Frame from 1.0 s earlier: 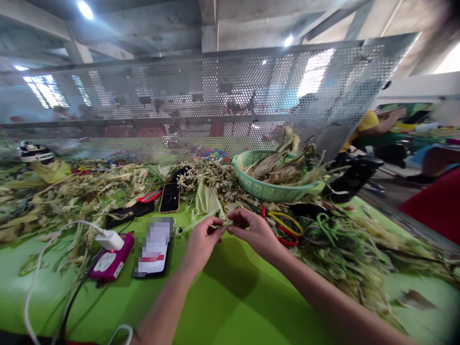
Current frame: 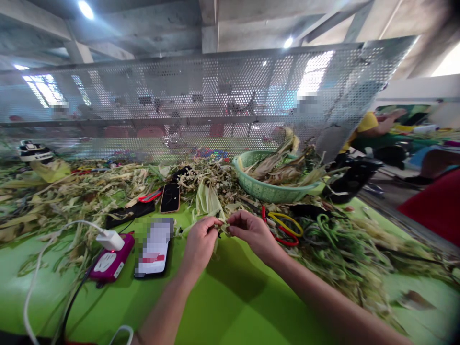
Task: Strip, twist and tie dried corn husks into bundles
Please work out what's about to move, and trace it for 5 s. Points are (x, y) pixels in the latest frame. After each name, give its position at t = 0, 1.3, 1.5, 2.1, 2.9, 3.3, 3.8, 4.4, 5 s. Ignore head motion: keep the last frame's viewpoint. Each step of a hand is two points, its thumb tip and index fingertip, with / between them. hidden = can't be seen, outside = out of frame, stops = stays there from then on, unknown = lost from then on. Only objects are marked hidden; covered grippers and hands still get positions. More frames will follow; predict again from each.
twisted corn husk bundle: (221, 229) (221, 227) (219, 225) (222, 225) (221, 227) (223, 227) (223, 225) (227, 228) (233, 236)
left hand: (215, 229)/(224, 228) (223, 226)/(227, 231) (219, 223)/(223, 227) (221, 222)/(225, 221) (223, 229)/(225, 228) (229, 227)/(224, 232) (224, 221)/(222, 229) (232, 229)/(234, 230) (242, 242)/(247, 241)
right hand: (228, 228)/(230, 224) (235, 216)/(237, 220) (235, 216)/(236, 216) (226, 228)/(229, 231) (233, 227)/(234, 230) (235, 231)/(235, 235) (233, 232)/(234, 235) (233, 220)/(234, 226) (230, 225)/(232, 225)

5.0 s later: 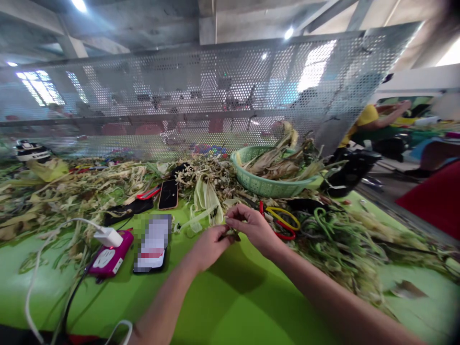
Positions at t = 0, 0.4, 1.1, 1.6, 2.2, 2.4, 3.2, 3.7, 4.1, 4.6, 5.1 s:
twisted corn husk bundle: (229, 231) (226, 225) (221, 220) (221, 221) (223, 223) (226, 226) (220, 222) (220, 224) stops
left hand: (238, 236)/(243, 235) (233, 227)/(237, 227) (220, 216)/(223, 227) (219, 215)/(220, 227) (224, 219)/(227, 232) (228, 222)/(231, 235) (220, 215)/(224, 212) (223, 218)/(224, 217) (219, 216)/(219, 220) (221, 219)/(224, 220) (224, 223)/(225, 226)
right hand: (226, 220)/(228, 220) (229, 214)/(229, 216) (227, 214)/(231, 223) (230, 220)/(235, 229) (227, 216)/(229, 220) (229, 215)/(233, 220) (221, 224)/(224, 227) (226, 226)/(230, 231) (225, 229)/(228, 233) (226, 216)/(231, 223) (227, 215)/(231, 221)

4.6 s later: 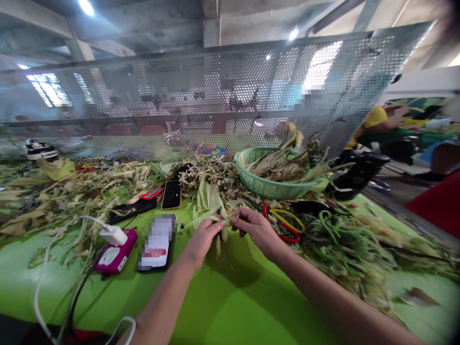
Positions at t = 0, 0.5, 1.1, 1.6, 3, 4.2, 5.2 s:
twisted corn husk bundle: (223, 228) (223, 227) (228, 227) (221, 226) (216, 222) (223, 220) (229, 221)
left hand: (225, 220)/(227, 221) (228, 224)/(229, 227) (237, 232)/(240, 230) (233, 231)/(232, 234) (224, 220)/(219, 218) (231, 224)/(231, 223) (219, 216)/(223, 211)
right hand: (230, 217)/(235, 224) (231, 216)/(235, 223) (231, 219)/(235, 222) (227, 228)/(225, 226) (230, 227)/(221, 225) (231, 223)/(232, 216) (238, 215)/(244, 218)

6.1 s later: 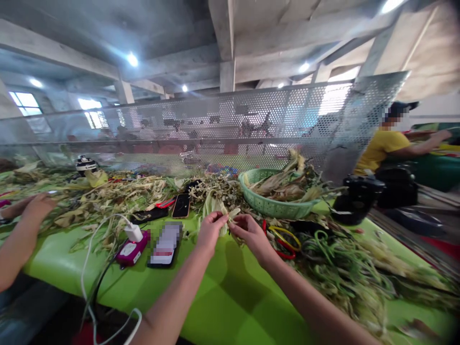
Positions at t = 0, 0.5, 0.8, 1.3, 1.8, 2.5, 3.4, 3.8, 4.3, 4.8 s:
left hand: (229, 215)/(228, 217) (224, 218)/(222, 222) (222, 218)/(219, 221) (228, 218)/(224, 222) (228, 221)/(229, 222) (223, 214)/(223, 214) (226, 221)/(225, 222) (225, 221)/(224, 223) (226, 225)/(225, 228) (222, 221)/(225, 221)
right hand: (230, 223)/(235, 222) (228, 232)/(228, 233) (226, 233)/(227, 234) (229, 231)/(230, 233) (233, 219)/(236, 219) (223, 212)/(229, 213) (227, 220)/(233, 223) (225, 220)/(230, 222) (230, 215)/(234, 217) (228, 218)/(233, 220)

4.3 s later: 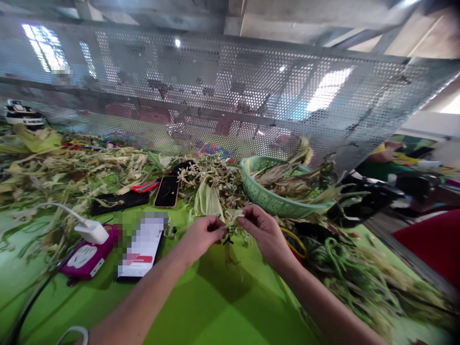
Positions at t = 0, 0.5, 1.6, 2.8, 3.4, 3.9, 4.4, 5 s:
twisted corn husk bundle: (231, 231) (226, 229) (225, 226) (229, 224) (229, 226) (227, 228) (233, 231) (223, 284)
left hand: (231, 230)/(227, 231) (227, 225)/(229, 222) (228, 228)/(227, 223) (227, 227)/(228, 225) (229, 228)/(230, 224) (227, 231)/(229, 227) (237, 242)/(239, 242) (211, 221)/(214, 222)
right hand: (237, 217)/(241, 219) (234, 220)/(239, 222) (231, 223)/(232, 226) (235, 216)/(237, 219) (235, 217)/(234, 220) (230, 225)/(235, 229) (239, 220)/(241, 226) (247, 212)/(247, 217)

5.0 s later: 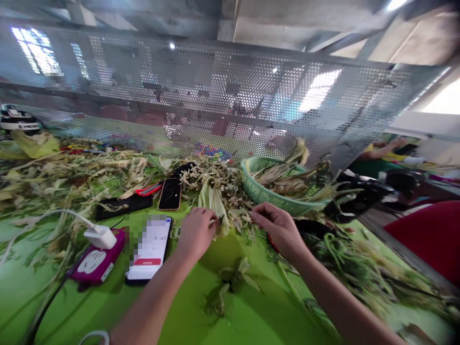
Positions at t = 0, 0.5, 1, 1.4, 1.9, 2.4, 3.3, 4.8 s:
pale corn husk strip: (218, 209) (218, 209) (227, 215) (221, 216) (240, 226) (240, 216) (233, 224) (237, 228)
left hand: (217, 222)/(219, 222) (210, 222)/(213, 216) (227, 216)/(226, 212) (222, 212)/(220, 214) (231, 233)/(233, 233) (223, 212)/(223, 212) (233, 219)/(230, 222) (234, 226)/(229, 222)
right hand: (252, 212)/(252, 217) (249, 217)/(244, 213) (241, 222)/(231, 216) (238, 223)/(236, 229) (243, 219)/(244, 220) (259, 208)/(259, 203) (233, 228)/(232, 221) (234, 228)/(235, 228)

